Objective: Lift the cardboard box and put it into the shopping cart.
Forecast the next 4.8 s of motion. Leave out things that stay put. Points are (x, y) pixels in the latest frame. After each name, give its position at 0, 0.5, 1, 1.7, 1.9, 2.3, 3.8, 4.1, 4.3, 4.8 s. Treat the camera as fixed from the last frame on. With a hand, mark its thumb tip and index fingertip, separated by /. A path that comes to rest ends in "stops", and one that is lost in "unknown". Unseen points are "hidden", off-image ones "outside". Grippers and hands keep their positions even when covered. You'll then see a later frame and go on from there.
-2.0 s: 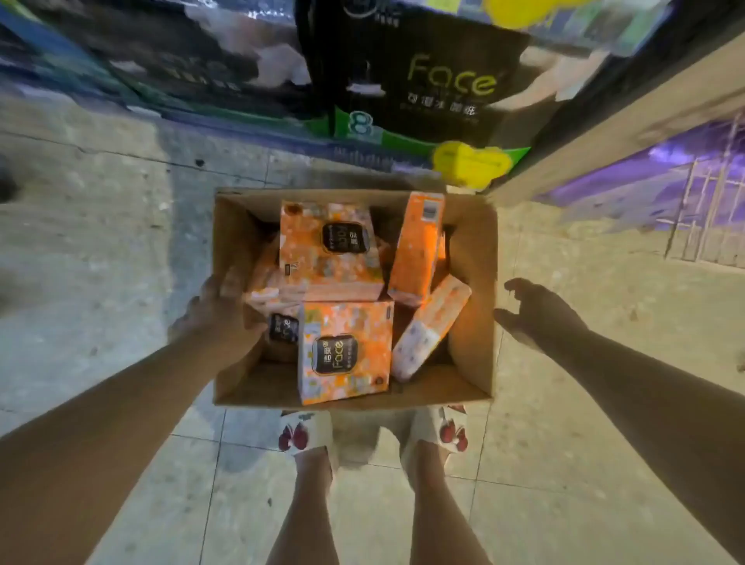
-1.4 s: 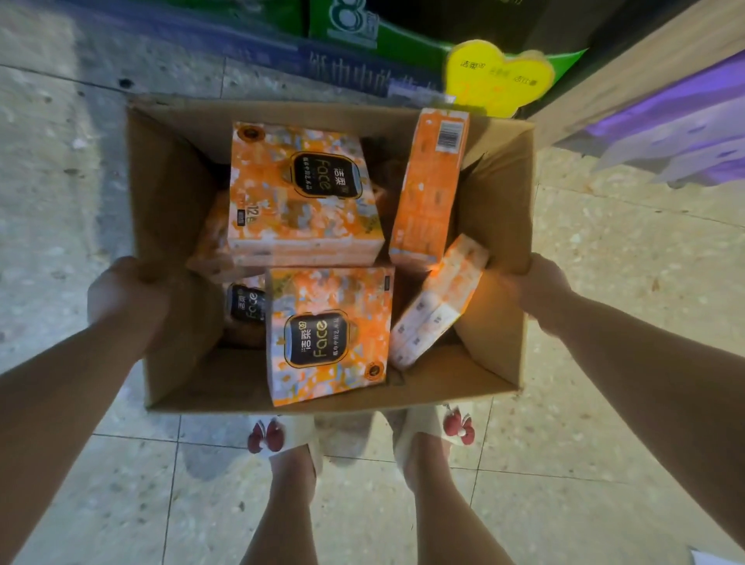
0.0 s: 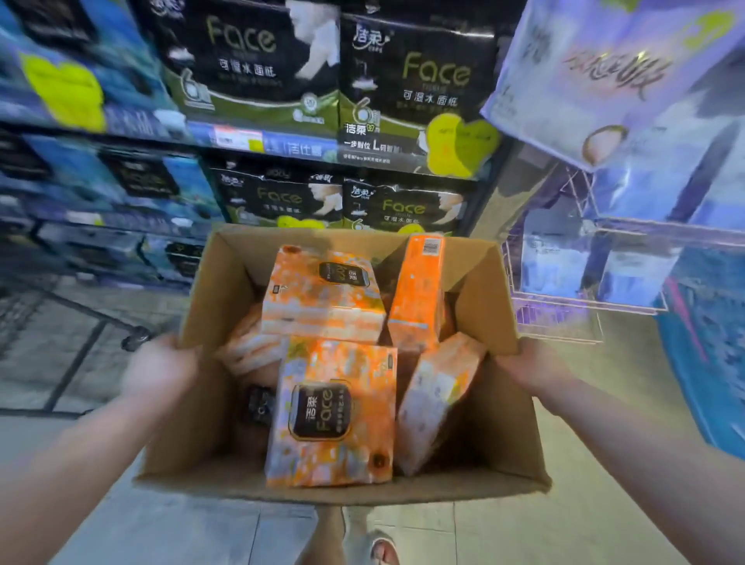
open cardboard box: (347, 366) (224, 517) outside hidden outside outside outside outside outside outside
orange Face tissue pack: (324, 294) (324, 294) (324, 294) (324, 294) (324, 294) (324, 294) (324, 294) (324, 294) (324, 294) outside
left hand: (203, 345)/(196, 353) outside outside unknown
right hand: (495, 356)/(500, 363) (462, 338)/(473, 339) (40, 356)/(76, 349) outside outside outside outside unknown

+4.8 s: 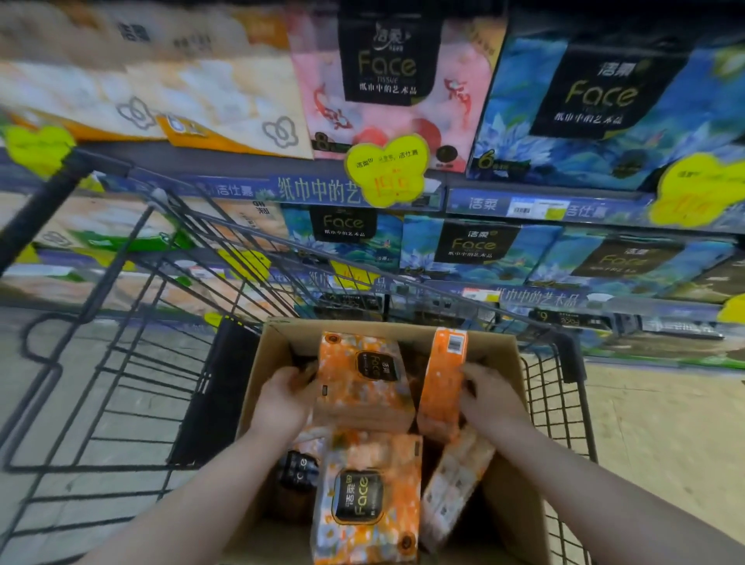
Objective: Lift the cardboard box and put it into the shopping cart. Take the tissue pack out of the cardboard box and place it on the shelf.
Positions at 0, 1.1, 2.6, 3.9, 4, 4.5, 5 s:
orange Face tissue pack: (362, 380) (326, 334) hidden hidden hidden hidden hidden
left hand: (320, 378)/(303, 370) (320, 348)/(295, 338) unknown
right hand: (458, 383)/(453, 362) (366, 325)/(371, 326) unknown

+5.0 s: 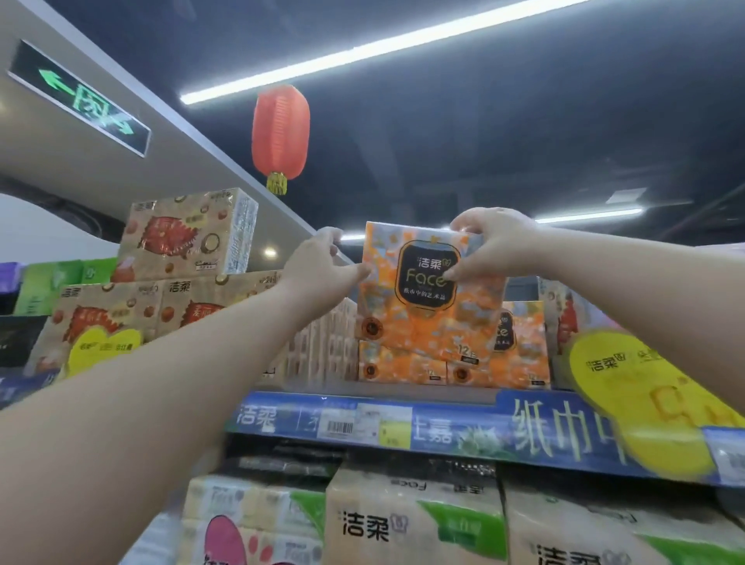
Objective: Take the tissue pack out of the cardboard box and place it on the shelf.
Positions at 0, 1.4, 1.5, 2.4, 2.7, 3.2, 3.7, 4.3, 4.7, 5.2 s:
orange Face tissue pack: (431, 294) (397, 343) (397, 343) (396, 336) stops
left hand: (372, 260)/(342, 228) (325, 274)/(321, 278) (327, 275)/(321, 277) (349, 282)/(342, 272) (387, 322)/(386, 302) unknown
right hand: (442, 271)/(444, 227) (403, 328)/(404, 301) (402, 329)/(406, 303) (411, 311)/(423, 278) (433, 329)/(450, 290) unknown

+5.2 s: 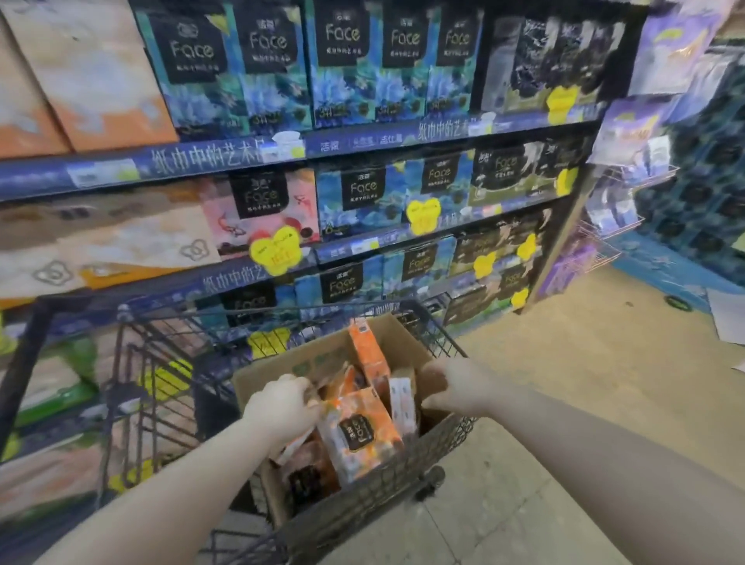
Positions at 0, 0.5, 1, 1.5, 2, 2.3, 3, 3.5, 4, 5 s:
orange Face tissue pack: (360, 433) (362, 434) (360, 457) (345, 420) (269, 326) (200, 324) hidden hidden hidden hidden
left hand: (322, 401)/(311, 389) (342, 411)/(327, 395) (351, 428)/(320, 437) (339, 392)/(326, 406) (260, 319)/(254, 320) (191, 315)/(175, 324) unknown
right hand: (422, 401)/(421, 368) (388, 400)/(388, 383) (375, 419)/(376, 402) (357, 384)/(360, 380) (296, 293)/(292, 284) (239, 283)/(234, 276) unknown

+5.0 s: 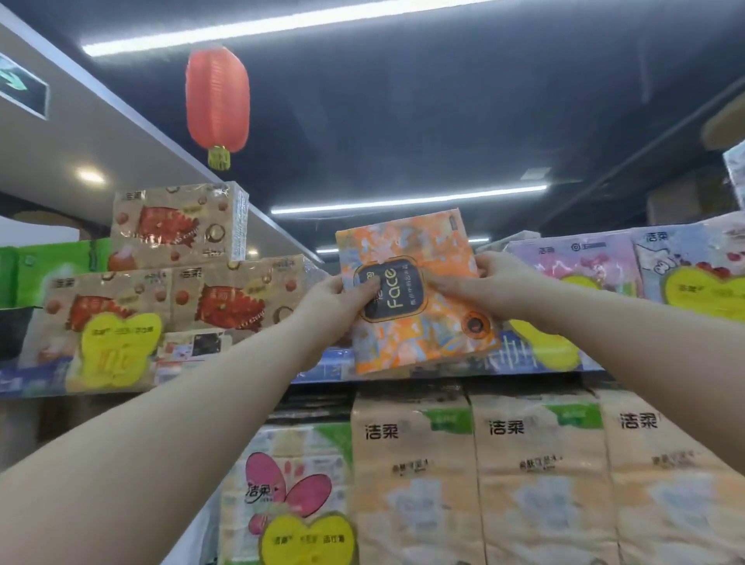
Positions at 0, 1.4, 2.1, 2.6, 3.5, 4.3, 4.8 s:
orange Face tissue pack: (418, 291) (424, 283) (451, 295) (455, 291) (448, 302) (441, 298) (441, 298)
left hand: (380, 278)/(378, 285) (417, 249)/(407, 233) (381, 269)/(371, 251) (389, 285)/(381, 259) (393, 289)/(382, 270) (399, 274)/(381, 255) (419, 378)/(401, 342)
right hand: (422, 276)/(440, 280) (408, 263)/(392, 225) (442, 287)/(433, 270) (445, 282)/(445, 260) (439, 283)/(433, 266) (435, 275)/(428, 252) (491, 366)/(485, 327)

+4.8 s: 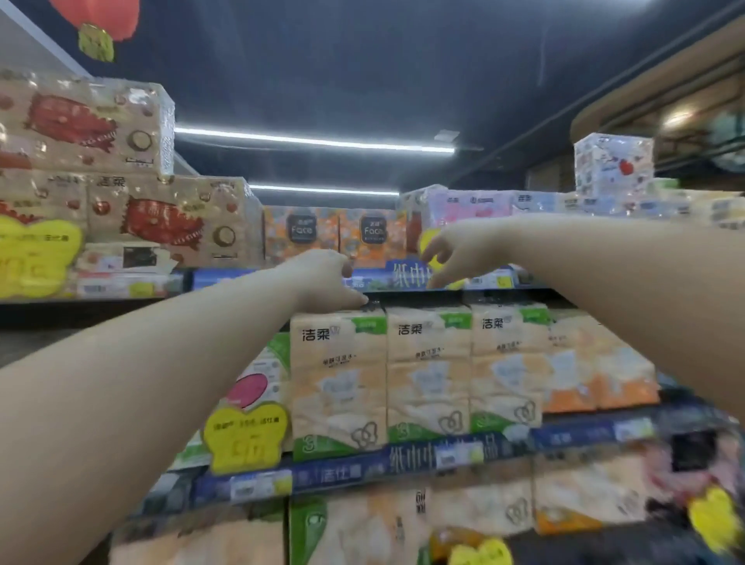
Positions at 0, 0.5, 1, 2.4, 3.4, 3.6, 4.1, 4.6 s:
left hand: (368, 295)/(351, 269) (616, 413)/(573, 368) outside outside outside outside outside outside
right hand: (425, 284)/(420, 258) outside/(711, 376) unknown

